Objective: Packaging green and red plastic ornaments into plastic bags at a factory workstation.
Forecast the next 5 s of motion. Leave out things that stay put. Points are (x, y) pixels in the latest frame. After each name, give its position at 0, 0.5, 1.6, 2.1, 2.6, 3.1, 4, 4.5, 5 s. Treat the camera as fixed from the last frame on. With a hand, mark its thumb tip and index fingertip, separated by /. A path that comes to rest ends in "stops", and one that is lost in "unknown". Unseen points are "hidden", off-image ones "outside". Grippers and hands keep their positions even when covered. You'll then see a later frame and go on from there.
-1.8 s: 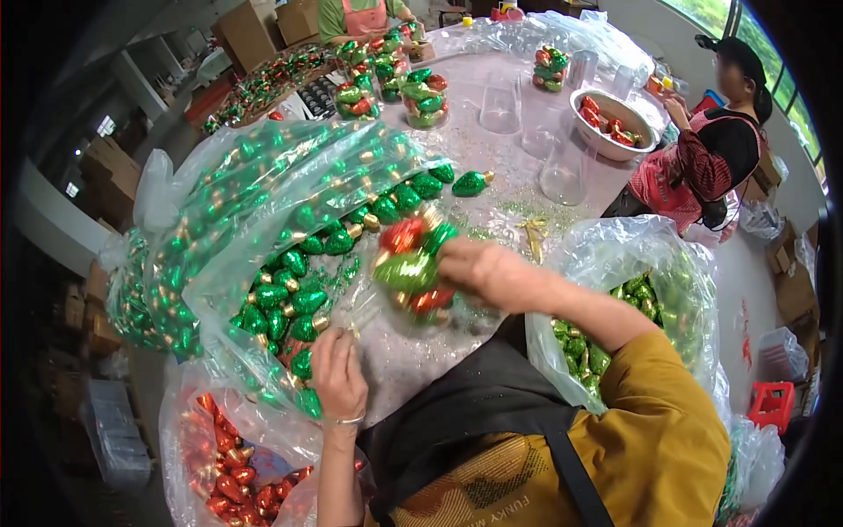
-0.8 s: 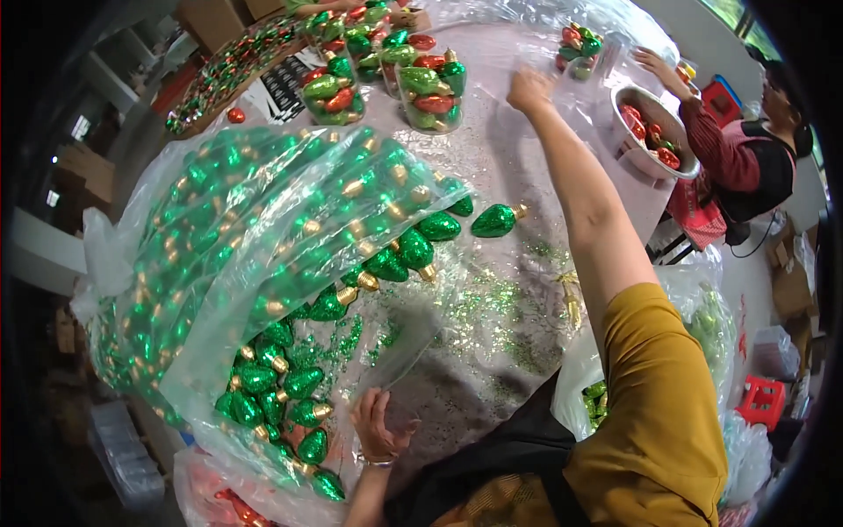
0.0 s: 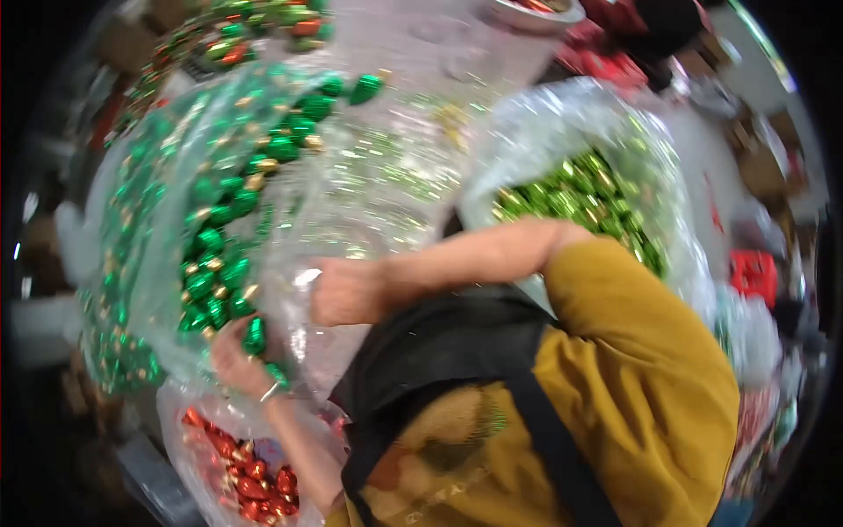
clear plastic tub: (300, 306) (316, 291) stops
large plastic bag of dark green ornaments: (191, 211) (191, 211) (191, 211) (191, 211) (168, 231) (164, 231) (156, 238) (159, 245) (175, 262)
red glitter bulb ornament: hidden hidden (233, 436) (237, 394) (203, 366) (176, 341) (150, 390) hidden hidden
left hand: (232, 336)/(233, 329) (275, 455)/(265, 455) (240, 441)/(215, 432) (209, 377)/(203, 375) (180, 321)/(142, 326) (156, 325)/(160, 322) (117, 360)/(128, 372) (180, 372)/(150, 365) (200, 382)/(185, 368)
right hand: (337, 318)/(338, 311) (554, 189)/(557, 190) (510, 162)/(506, 148) (495, 173)/(493, 161) (530, 160)/(528, 149) (530, 189)/(533, 204) (513, 251)/(518, 259) (302, 184)/(301, 173) (210, 173)/(200, 166)

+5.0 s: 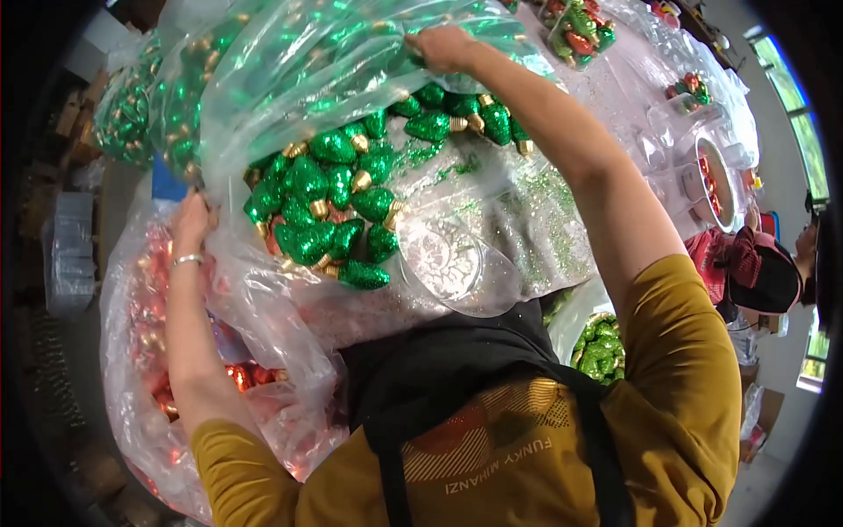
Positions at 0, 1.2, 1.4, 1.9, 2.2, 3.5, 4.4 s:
large plastic bag of dark green ornaments: (310, 92) (337, 105) stops
lime glitter bulb ornament: hidden (551, 244) (523, 300) (439, 307) (441, 304) hidden (494, 313)
dark green glitter bulb ornament: hidden hidden hidden hidden hidden (467, 252) (455, 303)
left hand: (206, 213)/(203, 188) (531, 295)/(496, 224) (540, 336)/(501, 241) (457, 322)/(418, 277) (461, 319)/(417, 271) (238, 378)/(224, 358) (465, 274)/(469, 229)
right hand: (419, 59)/(414, 43) (647, 145)/(529, 105) (575, 286)/(517, 182) (593, 299)/(598, 284) (575, 359)/(571, 346) (495, 273)/(501, 204) (537, 287)/(534, 280)

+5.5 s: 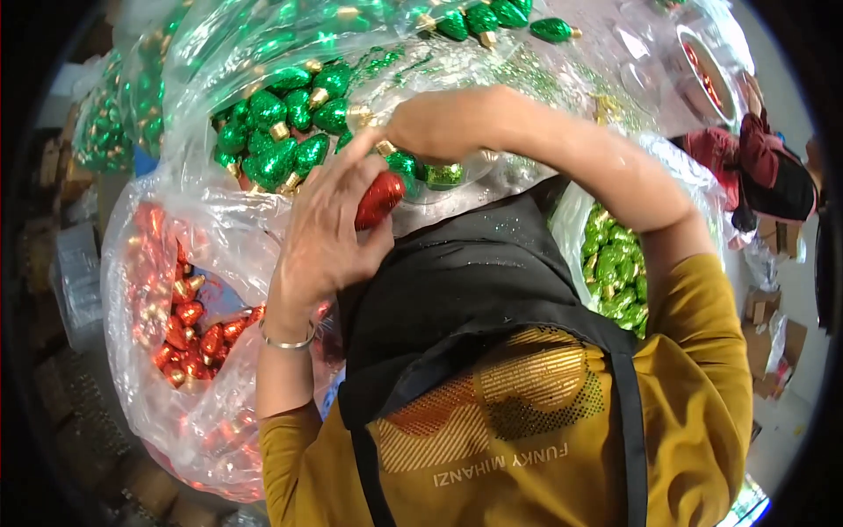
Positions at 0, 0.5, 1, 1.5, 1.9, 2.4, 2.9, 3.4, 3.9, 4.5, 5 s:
clear plastic tub: (428, 169) (428, 154) (431, 157) (431, 154) (427, 153) (418, 161) (410, 207) (410, 207) (410, 207) (389, 210) (384, 206)
red glitter bulb ornament: hidden hidden hidden hidden (414, 126) (410, 122) (417, 186) (417, 186) hidden hidden hidden
red glitter bulb ornament: (379, 199) (375, 175) (377, 178) (372, 167) (369, 172) (374, 186) (340, 245) (299, 182) (412, 181) (392, 226) (396, 167)
lime glitter bulb ornament: hidden hidden hidden hidden hidden hidden hidden hidden (600, 184) (420, 181) (429, 199)
left hand: (380, 213)/(382, 158) (378, 189)/(384, 148) (387, 189)/(390, 147) (394, 180)/(385, 136) (387, 186)/(383, 143) (385, 207)/(386, 160) (349, 260)/(345, 210) (307, 203)/(272, 143) (404, 203)/(410, 159) (378, 237)/(392, 206) (412, 235)/(416, 207)
right hand: (417, 144)/(417, 139) (405, 149)/(388, 142) (394, 149)/(384, 139) (389, 147)/(383, 138) (436, 149)/(430, 144) (427, 168)/(421, 162) (590, 107)/(579, 118) (591, 225)/(607, 223) (608, 204)/(561, 132) (423, 216)/(413, 162) (421, 214)/(407, 184)

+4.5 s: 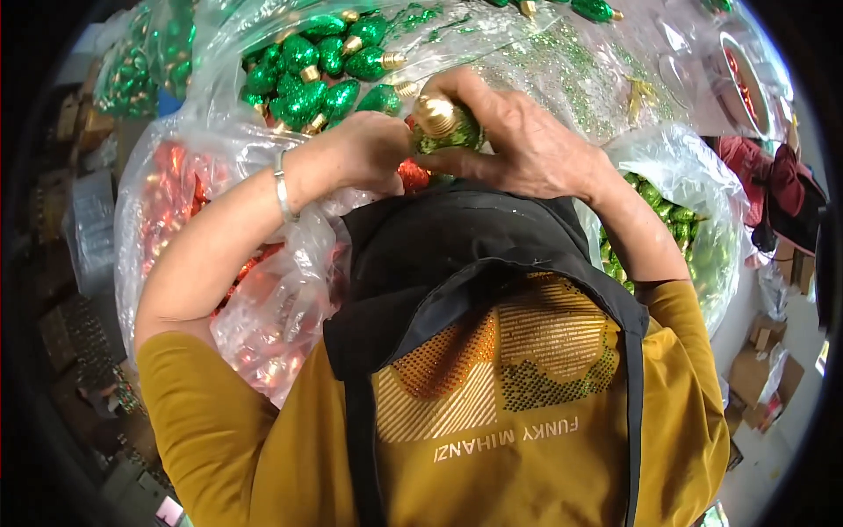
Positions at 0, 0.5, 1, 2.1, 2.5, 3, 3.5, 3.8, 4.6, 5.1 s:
clear plastic tub: (411, 158) (407, 153) (402, 149) (391, 145) (404, 136) (390, 141) (392, 138) (396, 136) (409, 146) (396, 133)
red glitter bulb ornament: (412, 174) (422, 116) (424, 160) stops
lime glitter bulb ornament: (445, 126) (449, 150) (412, 117) (367, 147) (369, 140) stops
dark green glitter bulb ornament: hidden hidden hidden hidden (374, 30) (405, 119) (394, 115) (369, 106) (405, 115) (405, 115)
left hand: (397, 183)/(415, 155) (432, 182)/(438, 157) (437, 195)/(432, 182) (427, 180)/(429, 163) (421, 184)/(421, 167) (426, 194)/(423, 172) (426, 182)/(425, 168) (422, 178)/(417, 165) (396, 159)/(396, 109) (389, 148)/(396, 90)
right hand: (444, 159)/(440, 108) (442, 158)/(432, 128) (423, 108)/(425, 90) (400, 144)/(381, 125) (382, 68)/(379, 42) (416, 136)/(428, 98) (425, 127)/(428, 113) (400, 127)/(408, 116) (672, 105)/(665, 102) (620, 234)/(633, 242)

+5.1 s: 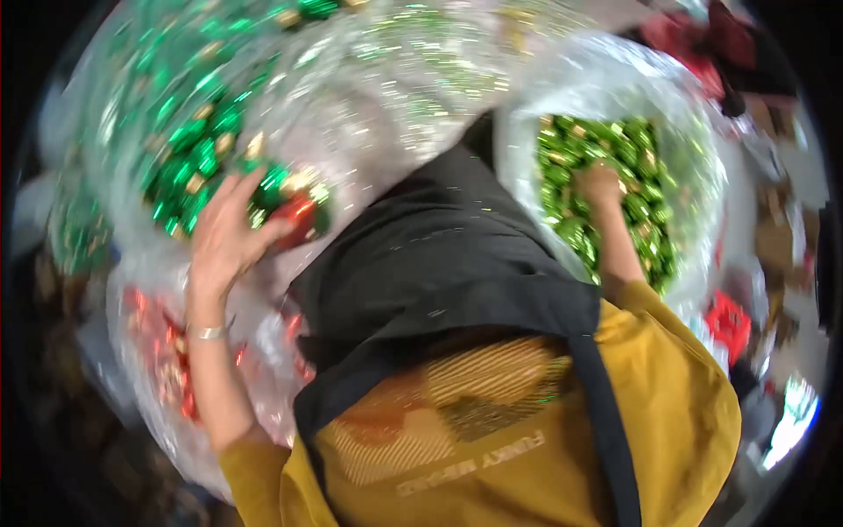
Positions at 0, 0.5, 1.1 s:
left hand: (273, 229)/(252, 174) (206, 370)/(193, 366) (236, 357)/(211, 348)
right hand: (573, 171)/(592, 172) (579, 155)/(585, 143) (413, 83)/(420, 72)

